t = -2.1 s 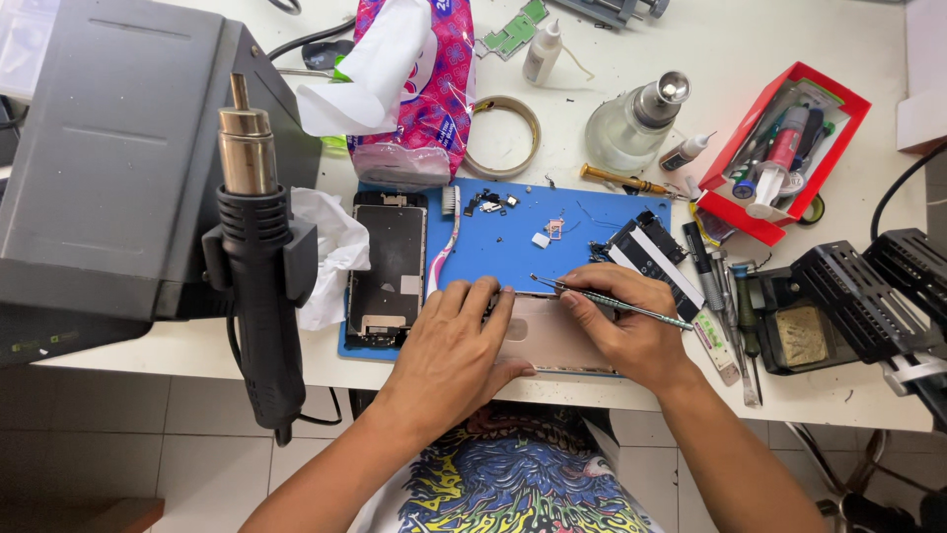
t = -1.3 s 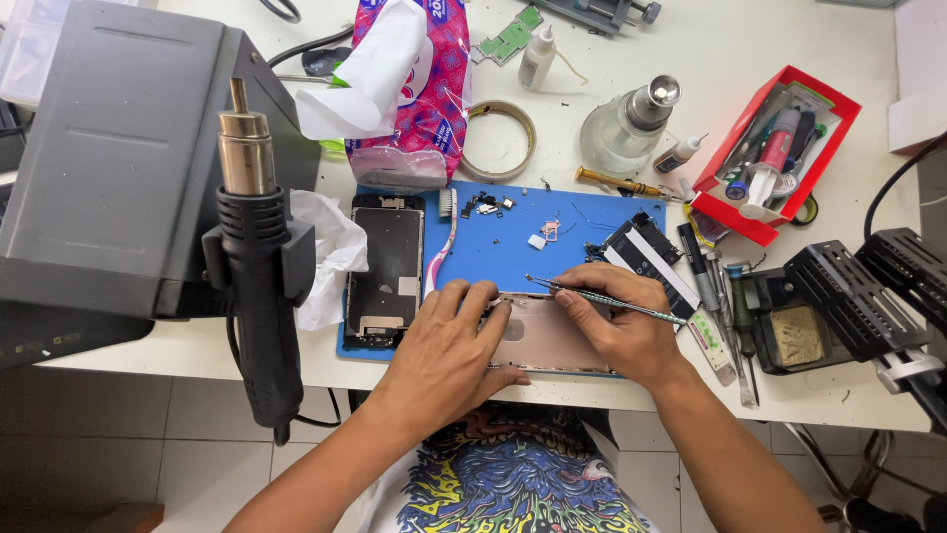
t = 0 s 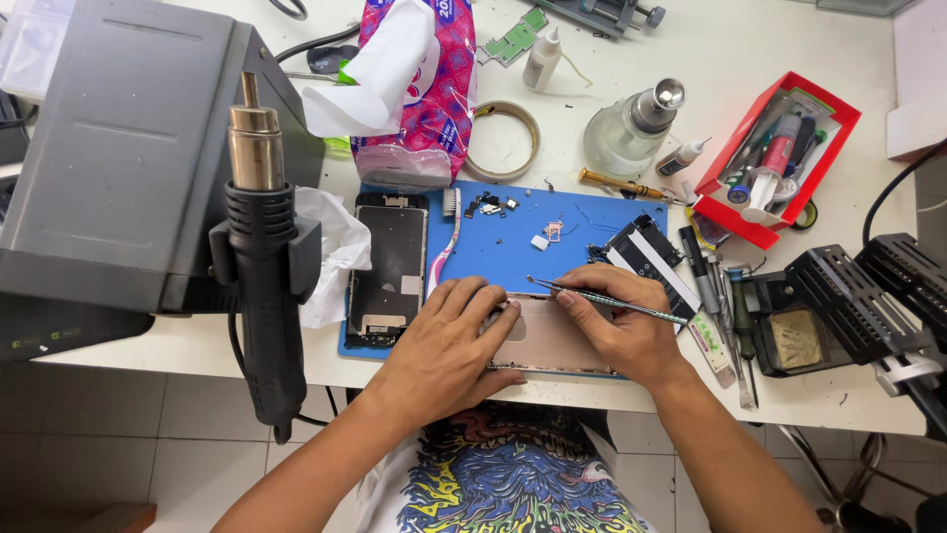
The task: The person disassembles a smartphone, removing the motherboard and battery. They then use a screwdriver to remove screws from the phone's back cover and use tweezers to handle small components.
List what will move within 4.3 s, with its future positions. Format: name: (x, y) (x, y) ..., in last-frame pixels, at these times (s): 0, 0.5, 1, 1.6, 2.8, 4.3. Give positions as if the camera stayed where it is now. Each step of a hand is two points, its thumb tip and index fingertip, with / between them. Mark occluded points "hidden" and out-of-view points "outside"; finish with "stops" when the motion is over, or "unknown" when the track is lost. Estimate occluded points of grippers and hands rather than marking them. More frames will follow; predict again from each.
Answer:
metal tweezers: (610, 301) (608, 302) (593, 314) (564, 324) (565, 290) (590, 269)
right hand: (563, 292)/(564, 285) (562, 291)/(564, 286) (552, 309)/(550, 305) (528, 320)/(525, 309) (533, 305)/(533, 293) (551, 270)/(531, 252)

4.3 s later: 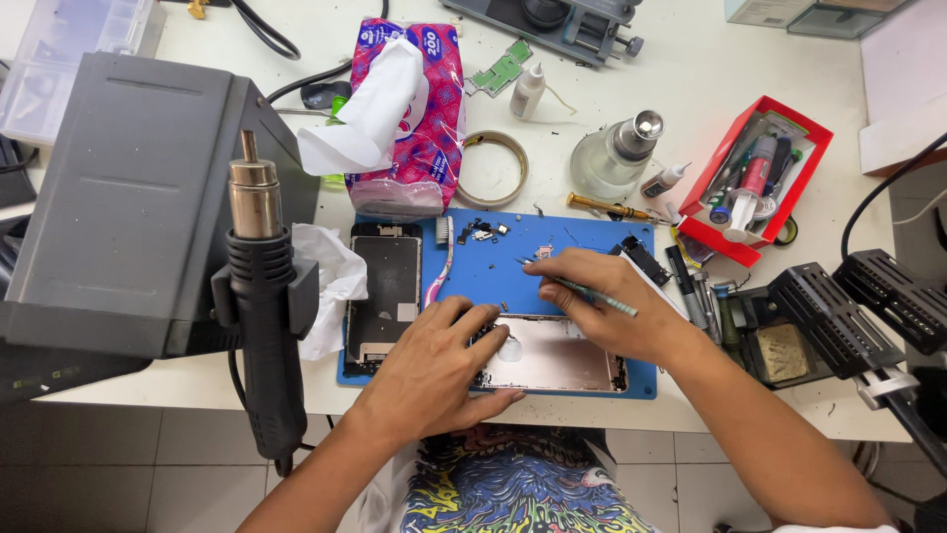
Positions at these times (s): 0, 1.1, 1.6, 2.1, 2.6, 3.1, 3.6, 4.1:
right hand: (544, 290)/(524, 273) (513, 313)/(521, 306) (511, 307)/(514, 307) (519, 316)/(521, 316) (515, 322)/(516, 319) (509, 319)/(511, 319) stops

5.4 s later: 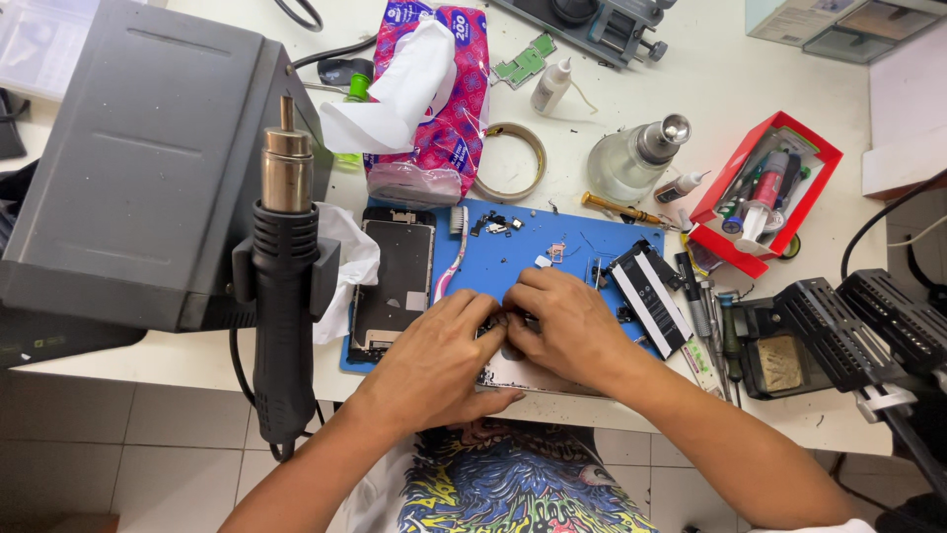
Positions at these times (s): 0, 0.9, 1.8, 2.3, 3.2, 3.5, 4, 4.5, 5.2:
right hand: (508, 314)/(517, 316) (527, 316)/(520, 309) (521, 314)/(513, 310) (523, 317)/(513, 311) (510, 312)/(517, 314) (520, 307)/(519, 310) (520, 314)/(518, 310) (517, 311)/(520, 314) (528, 330)/(518, 328)

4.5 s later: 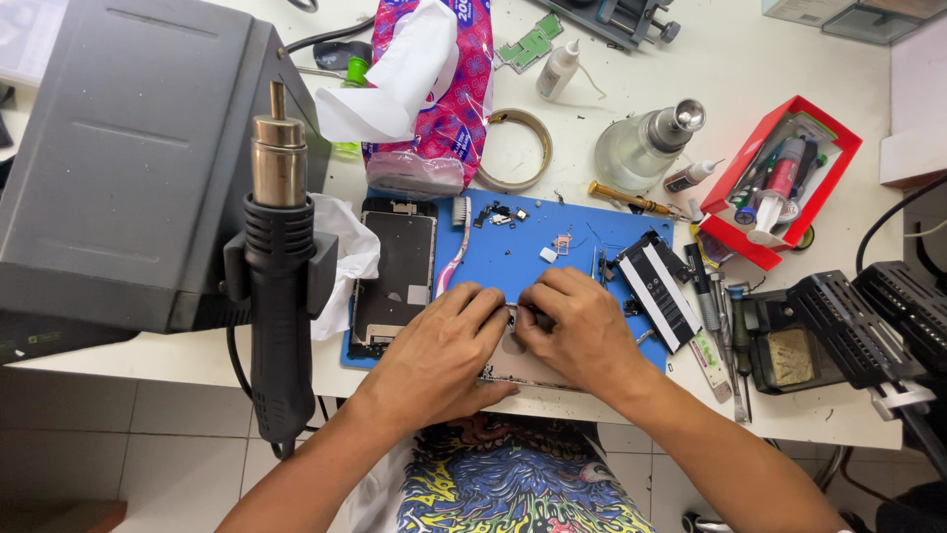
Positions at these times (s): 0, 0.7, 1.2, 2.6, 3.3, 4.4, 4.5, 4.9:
left hand: (503, 384)/(505, 317) (504, 382)/(502, 318) (510, 385)/(500, 320) (496, 303)/(498, 310) stops
right hand: (521, 305)/(525, 307) (533, 324)/(522, 323) (536, 318)/(526, 312) (534, 305)/(534, 305) (543, 305)/(540, 307) (533, 306)/(542, 310) stops

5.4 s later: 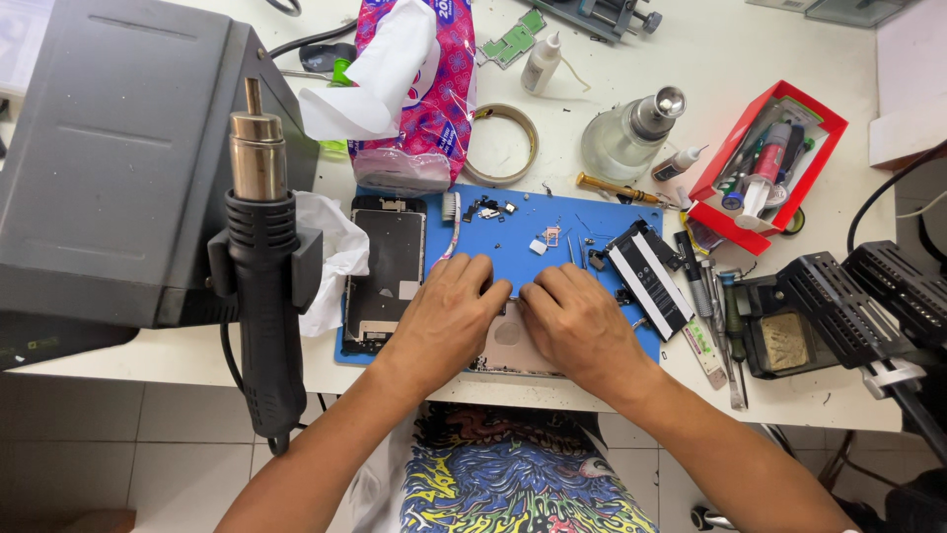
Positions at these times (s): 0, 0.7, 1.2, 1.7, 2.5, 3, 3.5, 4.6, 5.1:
metal tweezers: (577, 258) (577, 258) (577, 258) (577, 258) (577, 258) (577, 258) (577, 258) (626, 297) (612, 300)
rose gold phone back housing: (522, 338) (524, 337) (524, 336) (524, 336) (524, 336) (524, 336) (545, 343) stops
left hand: (492, 296)/(493, 302) (495, 297)/(490, 303) (496, 297)/(489, 304) (495, 293)/(493, 301) (493, 294)/(496, 302) (495, 294)/(491, 306) (512, 283)/(509, 276) (559, 288)/(563, 265) (576, 263)/(559, 273)
right hand: (525, 297)/(530, 298) (536, 300)/(533, 300) (531, 300)/(528, 299) (533, 301)/(536, 305) (533, 299)/(535, 307) (542, 297)/(532, 301) (611, 313)/(618, 303) (620, 326)/(628, 301) (609, 337)/(613, 306)

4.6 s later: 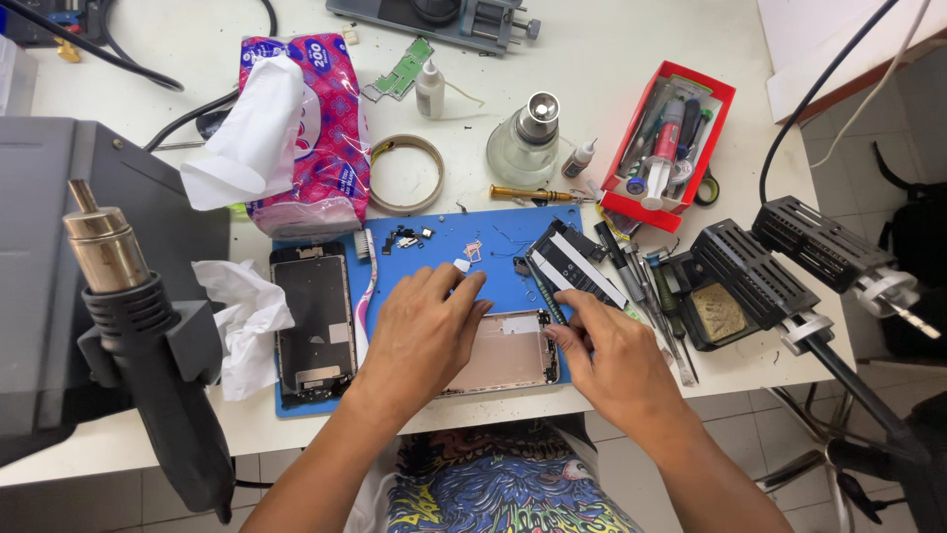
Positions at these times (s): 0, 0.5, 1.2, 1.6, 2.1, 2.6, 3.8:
metal tweezers: (549, 298) (532, 306) (590, 305) (610, 288) (592, 304) stops
yellow precision screwdriver: (539, 195) (539, 195) (539, 195) (539, 195) (539, 195) hidden (540, 230)
left hand: (483, 302)/(484, 279) (496, 275)/(484, 287) (513, 273)/(500, 252) (541, 292)/(532, 263) (547, 319)/(538, 281) (497, 297)/(486, 268) (445, 295)/(439, 274)
right hand: (552, 326)/(556, 300) (540, 341)/(539, 309) (576, 325)/(583, 298) (593, 311)/(604, 292) (590, 317)/(605, 307) (523, 227)/(507, 204) (566, 233)/(577, 210)

